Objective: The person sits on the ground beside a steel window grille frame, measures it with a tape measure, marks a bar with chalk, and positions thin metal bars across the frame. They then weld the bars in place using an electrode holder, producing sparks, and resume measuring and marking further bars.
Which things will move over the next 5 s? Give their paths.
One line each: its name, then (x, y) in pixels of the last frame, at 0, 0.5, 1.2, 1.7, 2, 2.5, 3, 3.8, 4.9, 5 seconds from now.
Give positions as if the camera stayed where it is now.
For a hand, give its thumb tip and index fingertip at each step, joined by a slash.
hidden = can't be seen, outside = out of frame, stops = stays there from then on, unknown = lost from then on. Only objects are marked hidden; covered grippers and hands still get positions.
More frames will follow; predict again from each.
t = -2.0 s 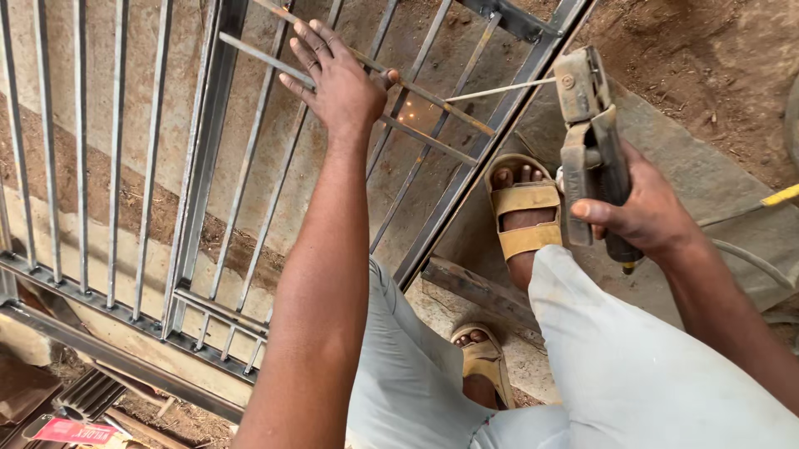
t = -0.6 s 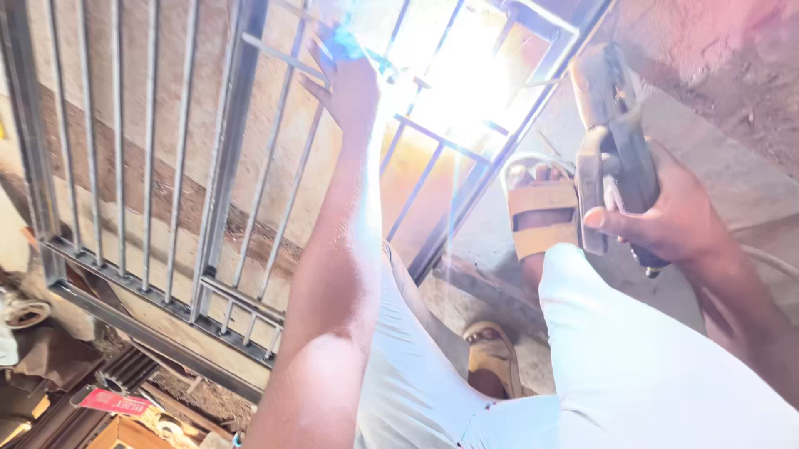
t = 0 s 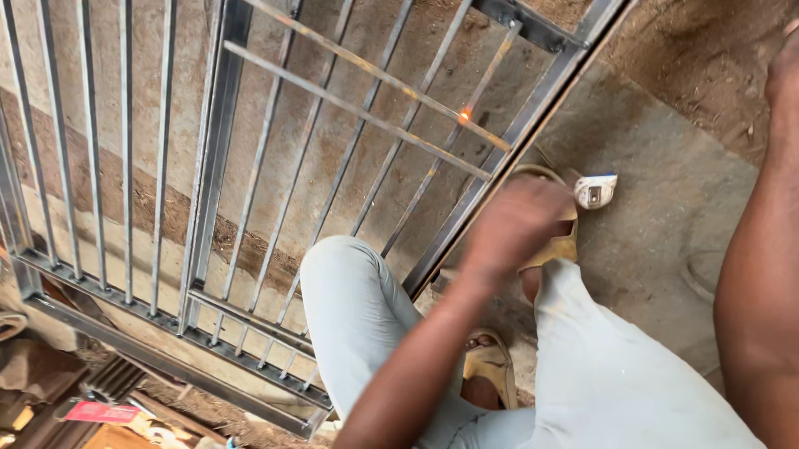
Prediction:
black welding electrode holder: (720, 68) (757, 11) (688, 38) (688, 38) (688, 38) (688, 38) (734, 6) (728, 42) (728, 28) (730, 32)
white and blue tape measure: (595, 191) (595, 185) (436, 153) (313, 217) (336, 233) (401, 232) hidden hidden (419, 213) (406, 213)
left hand: (565, 223)/(575, 199) (580, 207)/(585, 188) (467, 187)/(434, 128) (353, 224)/(339, 203) (378, 243)/(372, 223) (419, 225)/(408, 211) (394, 212)/(388, 209) (401, 210)/(390, 209) (448, 195)/(446, 201) (435, 193)/(431, 197)
right hand: (743, 24)/(765, 40) (739, 72)/(770, 52) (476, 145)/(484, 122) (408, 213)/(419, 197) (501, 236)/(509, 215) (552, 179)/(551, 168) (703, 55)/(757, 28) (715, 80)/(734, 54) (692, 80)/(736, 48) (684, 88)/(751, 56)

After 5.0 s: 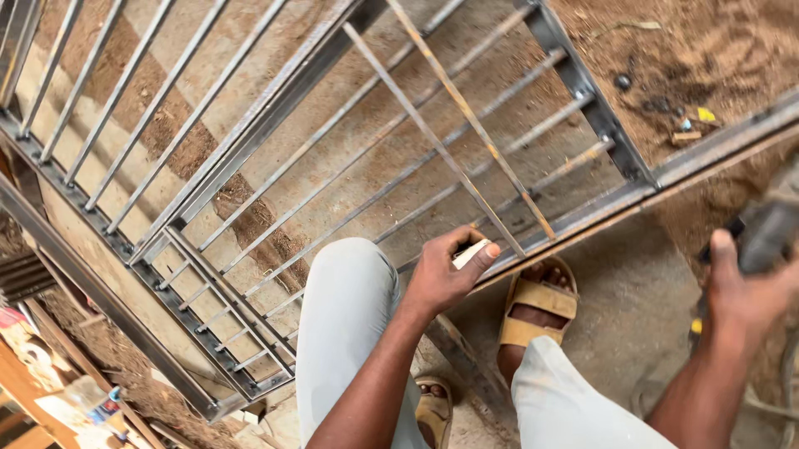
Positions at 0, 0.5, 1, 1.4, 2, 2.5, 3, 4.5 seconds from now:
black welding electrode holder: (774, 224) (750, 170) (628, 45) stops
white and blue tape measure: (471, 254) (443, 227) (444, 227) (365, 211) (305, 137) stops
left hand: (497, 246)/(484, 246) (464, 209)/(455, 214) (459, 211)/(444, 190) (387, 218)/(387, 190) (316, 111)/(308, 113) stops
right hand: (719, 249)/(777, 249) (711, 225)/(751, 205) (580, 142)/(581, 120) (446, 194)/(453, 182) (422, 140)/(424, 109) stops

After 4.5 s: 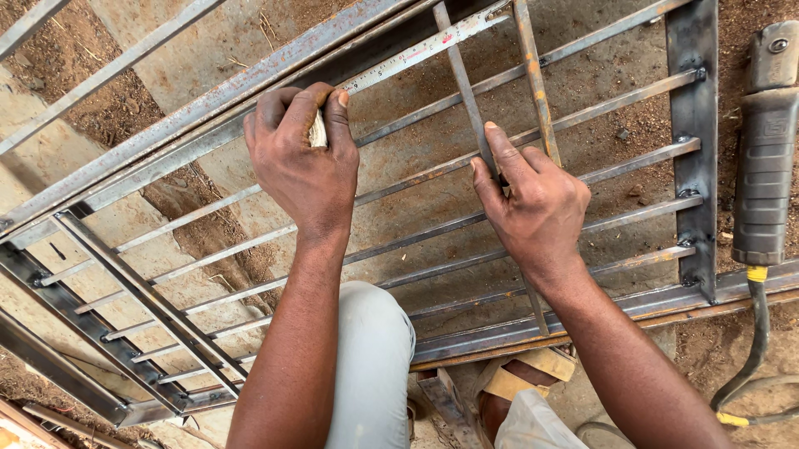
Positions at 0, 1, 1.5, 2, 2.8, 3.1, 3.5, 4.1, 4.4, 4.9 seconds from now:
white and blue tape measure: (317, 130) (320, 129) (322, 132) (322, 133) (324, 134) (325, 132) (325, 130) (398, 241) (449, 312) (412, 299)
left hand: (342, 95)/(330, 93) (343, 93)/(332, 89) (344, 96)/(334, 94) (343, 95)/(334, 93) (344, 97)/(335, 95) (343, 95)/(334, 90) (345, 96)/(335, 94) (419, 192)/(414, 193) (467, 275)/(460, 272) (424, 277)/(415, 271)
right hand: (478, 162)/(490, 124) (473, 163)/(485, 124) (471, 166)/(484, 127) (472, 165)/(486, 125) (470, 165)/(484, 123) (469, 165)/(484, 123) (466, 166)/(485, 122) (678, 263)/(698, 243) (593, 318)/(613, 304) (525, 306)/(555, 288)

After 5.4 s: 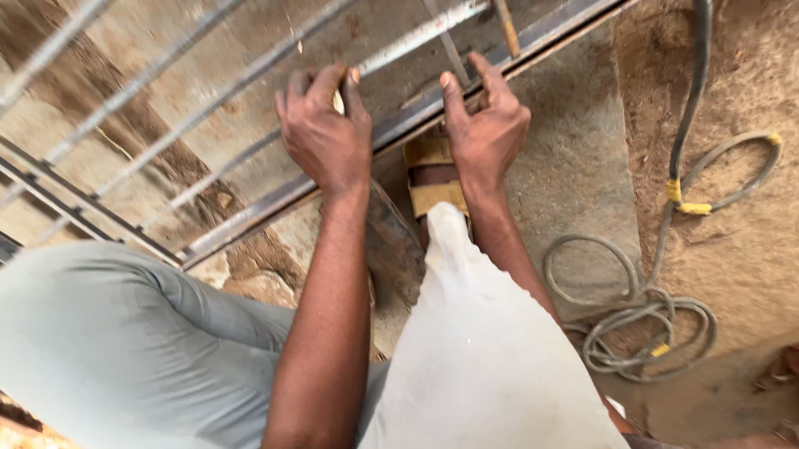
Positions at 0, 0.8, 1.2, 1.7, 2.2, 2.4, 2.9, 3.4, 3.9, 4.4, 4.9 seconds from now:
white and blue tape measure: (338, 101) (340, 114) (340, 113) (338, 113) (495, 181) (496, 171) (497, 144) (497, 144) (497, 144) (497, 144) hidden
thin grey metal bar: (447, 40) (442, 43) (441, 42) (436, 36) outside stops
left hand: (346, 74)/(338, 70) (354, 87)/(343, 82) (353, 85)/(343, 80) (352, 86)/(340, 81) (515, 195)/(505, 164) (504, 168)/(508, 150) (474, 60)/(459, 6) outside outside outside outside
right hand: (444, 78)/(478, 54) (451, 84)/(466, 68) (449, 85)/(464, 69) (446, 83)/(464, 66) (662, 34)/(668, 28) outside outside outside outside outside outside

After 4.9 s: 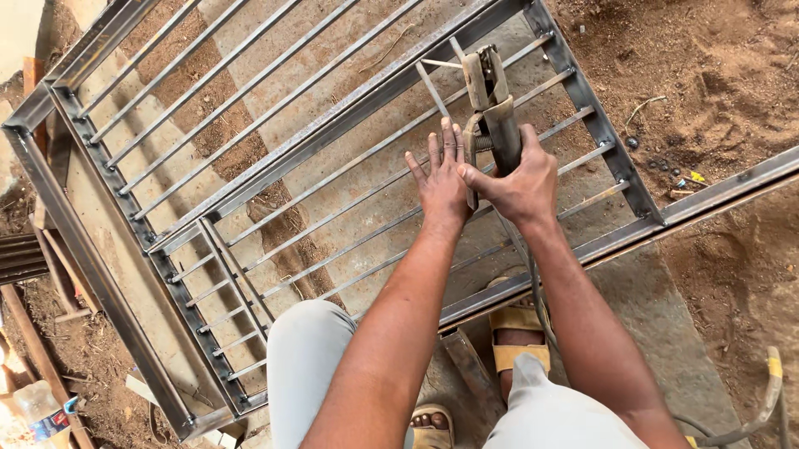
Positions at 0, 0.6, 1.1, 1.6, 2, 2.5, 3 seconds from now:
left hand: (460, 183)/(454, 127) (460, 192)/(458, 140) (463, 189)/(457, 138) (463, 186)/(458, 145) (469, 186)/(458, 130) (478, 191)/(459, 134) (484, 196)/(459, 129)
right hand: (464, 171)/(501, 144) (457, 163)/(495, 128) (457, 164)/(495, 129) (457, 165)/(495, 129) (458, 165)/(496, 134) stops

